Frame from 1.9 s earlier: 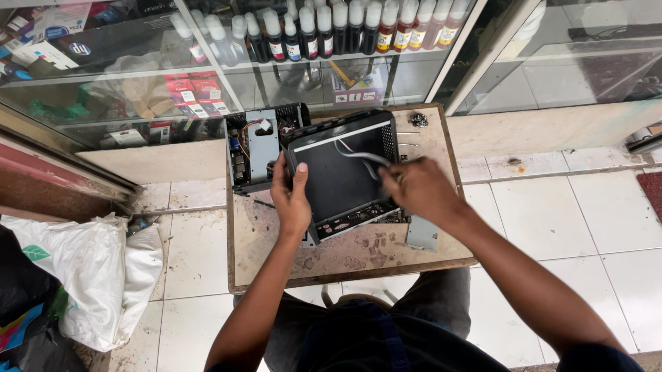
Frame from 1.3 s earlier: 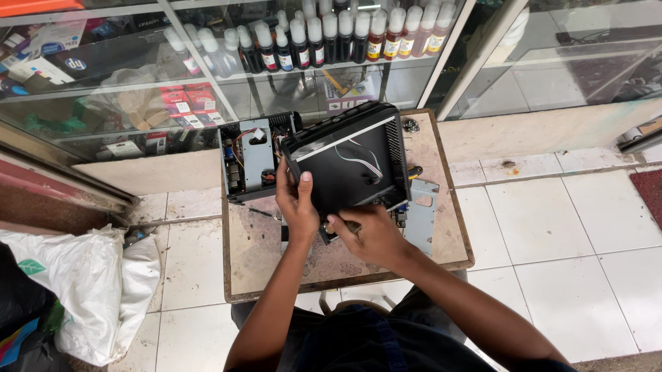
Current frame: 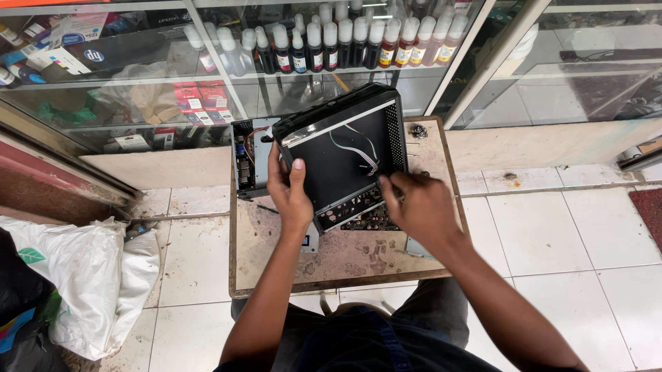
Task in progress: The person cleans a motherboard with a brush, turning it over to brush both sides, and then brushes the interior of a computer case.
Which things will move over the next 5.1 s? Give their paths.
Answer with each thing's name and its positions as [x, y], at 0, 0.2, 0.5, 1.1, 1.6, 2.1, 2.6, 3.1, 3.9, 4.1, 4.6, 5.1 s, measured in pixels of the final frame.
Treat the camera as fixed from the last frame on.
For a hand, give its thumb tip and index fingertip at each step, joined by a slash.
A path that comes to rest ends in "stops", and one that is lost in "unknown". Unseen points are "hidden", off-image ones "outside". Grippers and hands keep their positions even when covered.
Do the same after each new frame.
empty black computer case: [343, 160] [345, 159] [354, 161] [367, 174] [372, 180] [376, 182] [374, 180] [369, 180] [361, 179] [359, 179] stops
wooden-handled paintbrush: [397, 193] [378, 205] [366, 209] [361, 178] [363, 192] [371, 172] [377, 170] [393, 166] [394, 181] [416, 158] [371, 178] [409, 170]
left hand: [296, 160]/[277, 138] [302, 161]/[281, 137] [316, 163]/[292, 140] [314, 172]/[308, 156] [324, 169]/[314, 151] [327, 171]/[317, 152] [323, 171]/[315, 153] [318, 170]/[309, 154] [311, 171]/[304, 156] [311, 171]/[304, 157] [310, 172]/[303, 159] [314, 172]/[298, 158]
right hand: [380, 183]/[392, 200] [365, 196]/[371, 201] [353, 204]/[355, 213] [371, 186]/[362, 181] [372, 187]/[366, 200] [383, 174]/[371, 173] [389, 170]/[376, 173] [403, 163]/[395, 177] [415, 189]/[403, 191] [437, 170]/[425, 172] [380, 186]/[375, 180] [412, 165]/[412, 181]

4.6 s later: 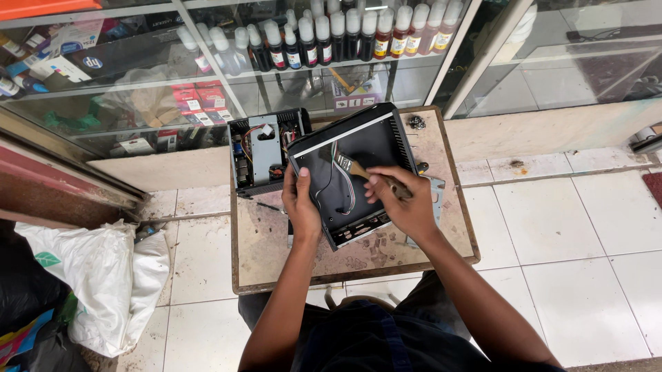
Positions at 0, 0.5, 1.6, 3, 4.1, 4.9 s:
empty black computer case: [352, 176] [350, 176] [356, 163] [360, 160] [356, 160] [351, 162]
wooden-handled paintbrush: [362, 172] [400, 162] [388, 192] [346, 190] [355, 182] [388, 145]
left hand: [303, 168]/[296, 155] [307, 168]/[292, 154] [320, 170]/[291, 148] [300, 168]/[293, 154] [296, 168]/[289, 156] [298, 169]/[282, 150]
right hand: [371, 179]/[366, 173] [403, 157]/[404, 173] [383, 190]/[389, 210] [355, 203]/[348, 191] [366, 188]/[363, 190] [403, 149]/[394, 161]

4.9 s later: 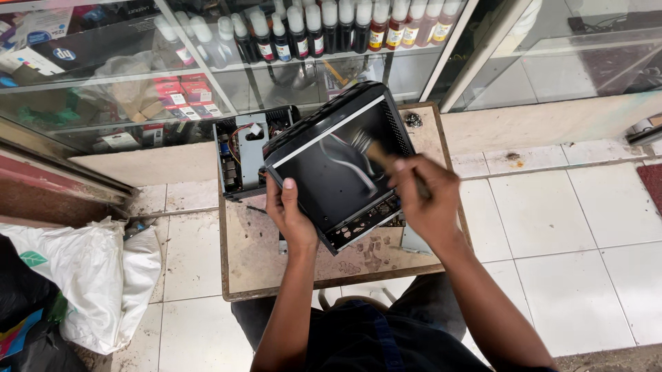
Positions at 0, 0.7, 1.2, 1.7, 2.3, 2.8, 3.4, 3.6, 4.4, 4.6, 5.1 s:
empty black computer case: [343, 168] [347, 174] [359, 187] [354, 197] [376, 208] [389, 214] [390, 151] [405, 146] [313, 159] [262, 157] [268, 184]
wooden-handled paintbrush: [383, 157] [401, 164] [450, 116] [446, 143] [444, 140] [446, 144] [461, 127] [481, 115] [465, 192] [452, 178] [422, 143]
left hand: [287, 177]/[270, 156] [283, 182]/[279, 169] [288, 179]/[294, 169] [296, 188]/[283, 161] [315, 170]/[305, 149] [319, 175]/[320, 158] [297, 175]/[292, 154] [301, 192]/[302, 175] [294, 221]/[279, 203] [249, 230]/[238, 213] [247, 249]/[239, 232]
right hand: [399, 162]/[389, 174] [427, 171]/[424, 172] [408, 126]/[417, 69] [393, 138]/[390, 120] [399, 138]/[394, 119] [405, 149]/[393, 128] [437, 101]/[443, 84] [450, 99]/[464, 79] [457, 156]/[458, 147] [479, 150]/[464, 141] [437, 154]/[441, 151]

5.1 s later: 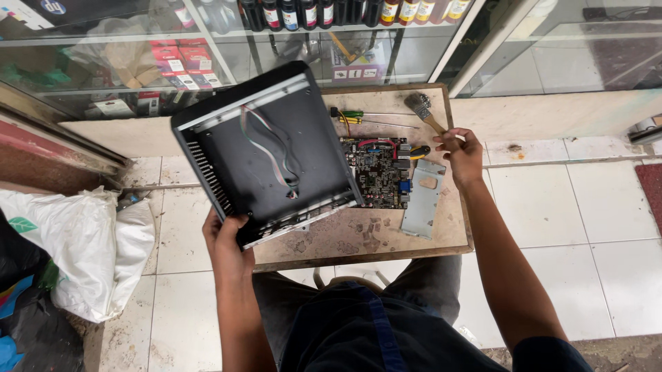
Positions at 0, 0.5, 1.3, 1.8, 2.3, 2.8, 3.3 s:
empty black computer case: [269, 155] [334, 184] [366, 199] [383, 201] [381, 200] [379, 202] [376, 198]
wooden-handled paintbrush: [432, 122] [410, 127] [404, 125] [397, 123] stops
yellow and black screwdriver: [418, 153] [418, 153] [418, 153] [419, 147] [420, 142] [411, 134] [415, 131]
left hand: [245, 221]/[237, 204] [298, 228]/[289, 202] [339, 242]/[325, 210] [354, 233]/[342, 208] [352, 235]/[343, 211] [351, 236]/[339, 209] [349, 237]/[335, 211]
right hand: [445, 135]/[449, 132] [427, 139]/[428, 131] [413, 158]/[412, 146] [427, 150]/[414, 144] [426, 144]/[424, 138] [419, 134]/[411, 126] [428, 131]/[416, 122]

